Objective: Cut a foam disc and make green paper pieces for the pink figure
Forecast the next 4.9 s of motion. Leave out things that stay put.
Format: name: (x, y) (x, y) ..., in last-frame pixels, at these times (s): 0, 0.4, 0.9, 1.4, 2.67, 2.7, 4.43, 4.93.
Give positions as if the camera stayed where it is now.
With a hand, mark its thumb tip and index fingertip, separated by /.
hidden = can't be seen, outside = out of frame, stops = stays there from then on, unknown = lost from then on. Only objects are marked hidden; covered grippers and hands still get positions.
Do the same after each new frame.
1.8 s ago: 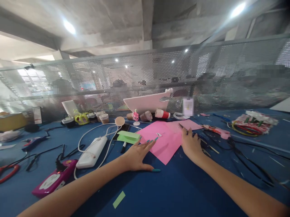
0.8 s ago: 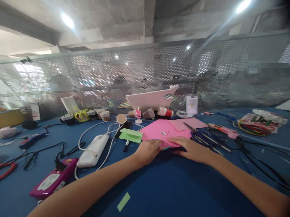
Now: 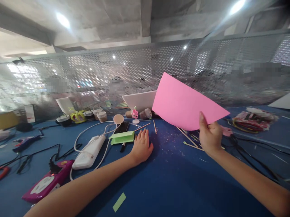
bright pink sheet: (184, 104) (160, 131) (158, 133) (160, 149) (165, 152) stops
folded green paper: (123, 137) (123, 137) (117, 117) hidden (157, 136) (157, 136) (159, 135) (153, 129)
left hand: (151, 144)/(149, 132) (148, 145)/(148, 138) (122, 127)/(127, 122) (120, 118)/(126, 113) (147, 129)/(145, 138) (147, 129)/(144, 138) (153, 133)/(151, 134) (150, 131)/(146, 129)
right hand: (199, 117)/(195, 121) (185, 139)/(173, 133) (187, 145)/(174, 141) (187, 146)/(176, 148) (170, 140)/(166, 138) (170, 139)/(166, 137) (191, 133)/(194, 126) (194, 138)/(202, 132)

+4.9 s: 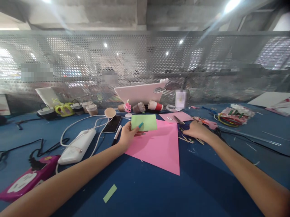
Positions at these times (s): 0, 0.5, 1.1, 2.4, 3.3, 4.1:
folded green paper: (144, 122) (142, 121) (136, 118) (136, 102) (144, 109) (142, 108)
blue-handled scissors: (184, 125) (182, 125) (176, 115) (161, 131) (167, 132) (166, 131)
left hand: (142, 125)/(138, 123) (140, 126)/(138, 119) (138, 125)/(137, 121) (138, 109)/(134, 102) (146, 118)/(141, 110) (144, 116)/(139, 109)
right hand: (183, 131)/(190, 126) (182, 127)/(187, 130) (174, 122)/(177, 121) (168, 135)/(158, 138) (168, 137)/(159, 138) (167, 133)/(160, 138)

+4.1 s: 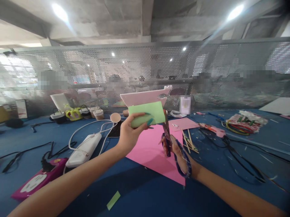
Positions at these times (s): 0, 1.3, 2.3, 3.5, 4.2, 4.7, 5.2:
folded green paper: (147, 114) (155, 126) (156, 127) (151, 116) (151, 118) (151, 119) (145, 112)
blue-handled scissors: (169, 139) (181, 134) (183, 134) (172, 140) stops
left hand: (149, 122)/(144, 115) (158, 133)/(152, 125) (158, 135)/(157, 127) (153, 126)/(151, 116) (154, 127)/(153, 118) (153, 127)/(152, 118) (145, 120)/(140, 112)
right hand: (172, 140)/(164, 145) (172, 131)/(171, 138) (170, 134)/(172, 138) (164, 141)/(164, 147) stops

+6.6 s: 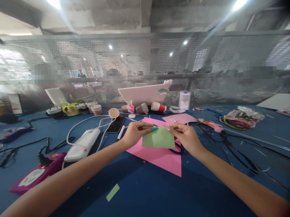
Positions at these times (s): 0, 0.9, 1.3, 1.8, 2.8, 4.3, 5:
folded green paper: (158, 137) (159, 138) (159, 137) (157, 132) (152, 129) (131, 116) (122, 105)
blue-handled scissors: (177, 149) (177, 149) (177, 149) (177, 149) hidden (168, 134) (159, 137)
left hand: (153, 129)/(154, 126) (157, 132)/(157, 130) (155, 130)/(156, 131) (155, 128)/(152, 129) (156, 135)/(156, 146) (139, 118)/(140, 128) (134, 105)/(138, 117)
right hand: (167, 129)/(166, 130) (167, 130)/(167, 132) (163, 133)/(163, 133) (163, 133)/(161, 134) (156, 138)/(161, 144) (165, 135)/(172, 138) (165, 142)/(161, 145)

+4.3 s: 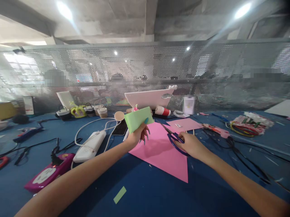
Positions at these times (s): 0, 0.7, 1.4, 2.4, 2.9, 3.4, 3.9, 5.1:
folded green paper: (139, 119) (131, 108) (148, 118) (149, 120) stops
left hand: (147, 121)/(147, 131) (143, 109)/(146, 120) (161, 122)/(161, 135) (161, 125)/(162, 136) (161, 125)/(163, 136) stops
right hand: (171, 139)/(178, 142) (174, 144)/(169, 147) (168, 146)/(167, 147) (168, 143)/(168, 148) (167, 143)/(169, 148) (167, 142)/(168, 148) (167, 142)/(169, 148) (165, 145)/(168, 148)

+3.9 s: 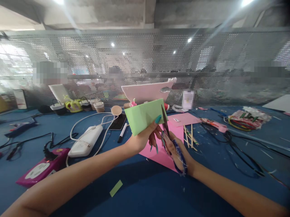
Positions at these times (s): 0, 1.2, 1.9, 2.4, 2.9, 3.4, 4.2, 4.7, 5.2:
folded green paper: (145, 116) (146, 116) (147, 114) (152, 114) stops
left hand: (159, 120)/(161, 131) (157, 121)/(161, 133) (154, 118)/(161, 132) (154, 117)/(156, 133) (156, 119)/(157, 135) (156, 120)/(158, 136) stops
right hand: (164, 137)/(165, 143) (161, 140)/(164, 144) (163, 138)/(165, 143) (166, 132)/(168, 142) (167, 131)/(169, 141) (167, 131)/(169, 140) (167, 132)/(168, 140) stops

